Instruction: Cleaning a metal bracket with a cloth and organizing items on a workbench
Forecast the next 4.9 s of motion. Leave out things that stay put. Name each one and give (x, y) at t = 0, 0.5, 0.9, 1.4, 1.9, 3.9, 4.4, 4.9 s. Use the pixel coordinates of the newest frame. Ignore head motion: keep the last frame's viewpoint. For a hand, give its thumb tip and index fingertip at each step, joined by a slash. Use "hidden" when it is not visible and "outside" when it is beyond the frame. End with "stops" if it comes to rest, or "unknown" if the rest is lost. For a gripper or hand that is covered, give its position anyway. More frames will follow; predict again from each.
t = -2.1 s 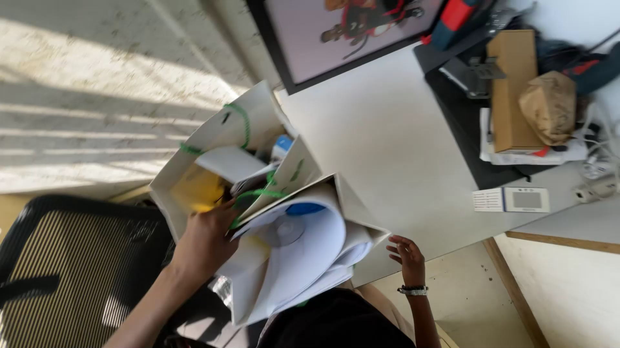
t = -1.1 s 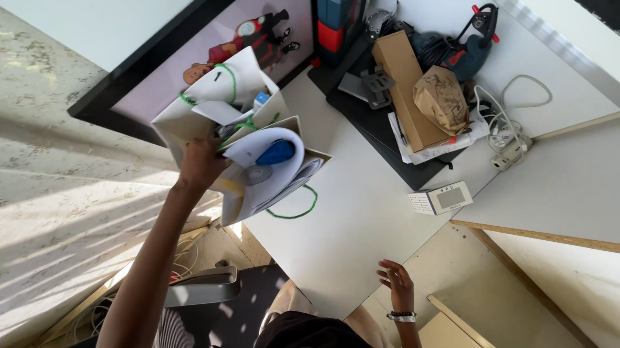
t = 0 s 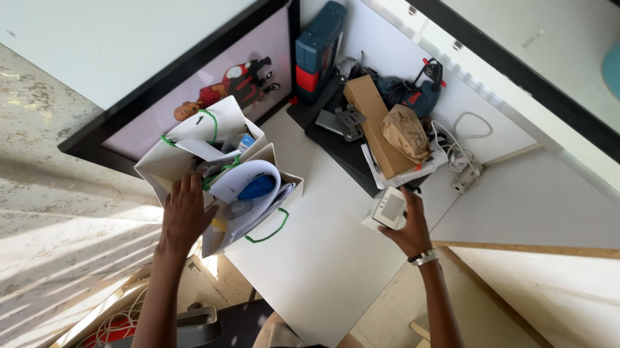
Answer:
pair of white paper bags with green handles: (221, 176) (224, 170) (221, 169) (217, 164) (217, 163) (220, 168) stops
small white box: (387, 210) (291, 114) (266, 112) stops
long brown cardboard box: (378, 127) (378, 127) (378, 127) (378, 127) (380, 126) (344, 224) stops
grey slotted metal bracket: (350, 121) (350, 121) (350, 121) (350, 121) (350, 121) (345, 121) (346, 141) (340, 213)
grey USB hub with cable: (331, 123) (331, 123) (331, 123) (331, 123) (331, 123) (330, 121) (330, 138) (326, 202)
left hand: (217, 209)/(200, 178) (232, 240)/(257, 207) (236, 235)/(249, 202) (251, 241)/(251, 207) (252, 240)/(251, 208) unknown
right hand: (380, 230)/(402, 187) (282, 132)/(301, 98) (265, 131)/(276, 97) (353, 146)/(366, 135) (384, 170)/(419, 164) (339, 136)/(356, 108) (328, 154)/(355, 140) (328, 223)/(355, 202)

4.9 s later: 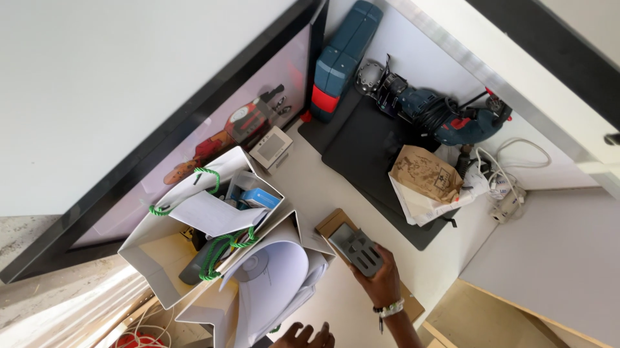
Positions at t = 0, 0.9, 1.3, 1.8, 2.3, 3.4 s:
grey slotted metal bracket: (363, 254) (370, 228) (371, 227) (348, 253) (355, 260) (355, 260)
grey USB hub with cable: (347, 242) (361, 255) (353, 251) (343, 248) (357, 265) (357, 265)
left hand: (331, 340)/(325, 334) (369, 255)/(355, 220) (365, 271)/(344, 240) (334, 293)/(335, 267) (380, 176)/(347, 175) (345, 150)/(343, 147)
right hand: (350, 268)/(381, 245) (378, 239)/(388, 220) (385, 231)/(386, 227) (338, 279)/(344, 263) (423, 236)/(423, 232) (409, 247)/(410, 232)

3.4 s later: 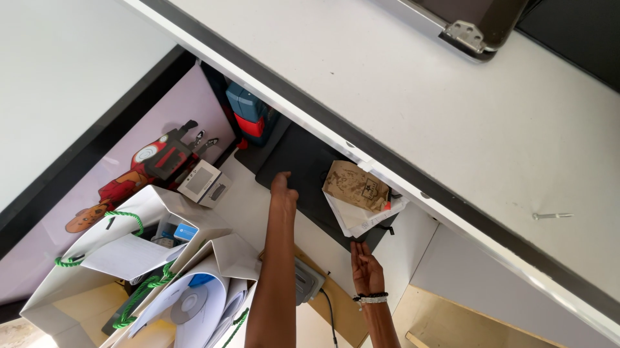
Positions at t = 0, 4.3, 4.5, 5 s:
crumpled white tissue: hidden (384, 174) (388, 178) (405, 190)
right hand: (361, 258)/(363, 243) (360, 197)/(381, 182) (389, 195)/(392, 184) (428, 183)/(420, 187)

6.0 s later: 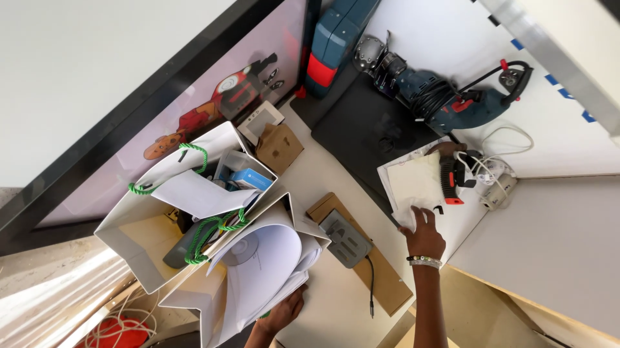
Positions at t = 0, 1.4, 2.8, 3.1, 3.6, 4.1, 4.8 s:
stack of white papers: (415, 184) (435, 260) (490, 344) outside (409, 288) (407, 273) (377, 166)
crumpled white tissue: (407, 217) (454, 271) outside (378, 346) outside (433, 314) (393, 205)
left hand: (301, 296)/(304, 281) (425, 295)/(408, 245) (434, 326)/(394, 262) outside/(397, 337) (385, 295)/(379, 274) (383, 284)/(377, 258) (401, 224)/(371, 201)
right hand: (402, 227)/(416, 208) (451, 250)/(455, 256) (446, 327)/(450, 319) (379, 334)/(378, 327) (460, 323)/(451, 332) (434, 284)/(429, 283) (396, 182)/(397, 182)

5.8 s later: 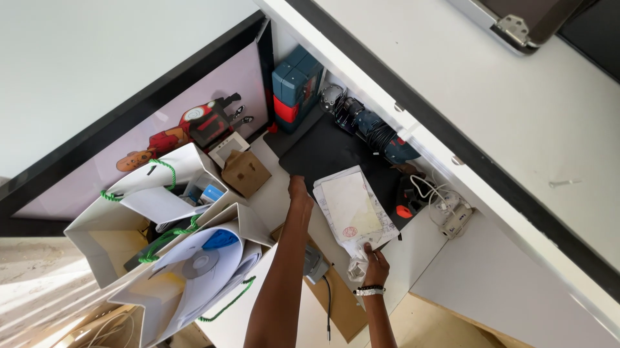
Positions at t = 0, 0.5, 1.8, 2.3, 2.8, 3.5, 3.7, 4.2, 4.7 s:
long brown cardboard box: (327, 282) (327, 282) (325, 249) (347, 158) (352, 150) (351, 157) stops
grey slotted metal bracket: (313, 263) (313, 263) (319, 242) (338, 137) (341, 125) (341, 125) (341, 125) (341, 125) (347, 128)
grey USB hub with cable: (317, 269) (317, 269) (328, 255) (344, 150) (341, 141) stops
stack of white papers: (354, 208) (354, 191) (322, 161) stops
crumpled white tissue: (356, 265) (362, 231) hidden (397, 180) (399, 172) (393, 171) (350, 207) (304, 283) (295, 325)
black flat sleeve: (329, 162) (324, 162) (340, 201) stops
left hand: (299, 171)/(304, 175) (311, 172)/(291, 169) (320, 288)/(300, 262) (286, 320)/(296, 310) (262, 332)/(273, 325) (251, 338)/(262, 331) (273, 327)/(274, 312) (295, 289)/(300, 298) (303, 326)/(295, 322)
right hand: (367, 243)/(363, 250) (373, 217)/(371, 226) (332, 287)/(360, 262) (351, 188)/(374, 162) (351, 161)/(373, 138) (352, 144)/(372, 137) (359, 198)/(353, 208) (303, 288)/(297, 279) (370, 122)/(365, 134)

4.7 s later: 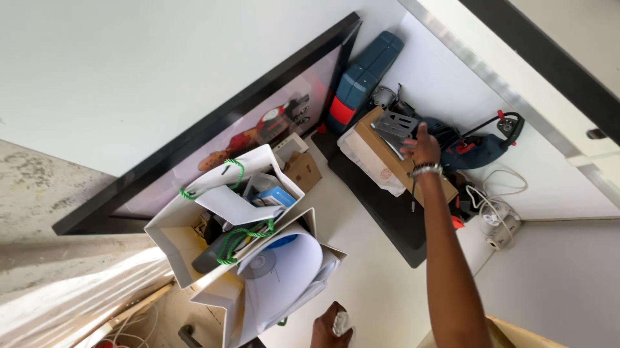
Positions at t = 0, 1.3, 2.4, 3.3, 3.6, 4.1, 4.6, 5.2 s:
grey slotted metal bracket: (396, 128) outside outside outside outside outside outside hidden
crumpled white tissue: (341, 324) outside hidden hidden hidden hidden hidden hidden
left hand: (349, 325)/(341, 320) outside outside outside outside outside outside outside
right hand: (424, 122)/(412, 134) outside outside outside outside outside outside outside

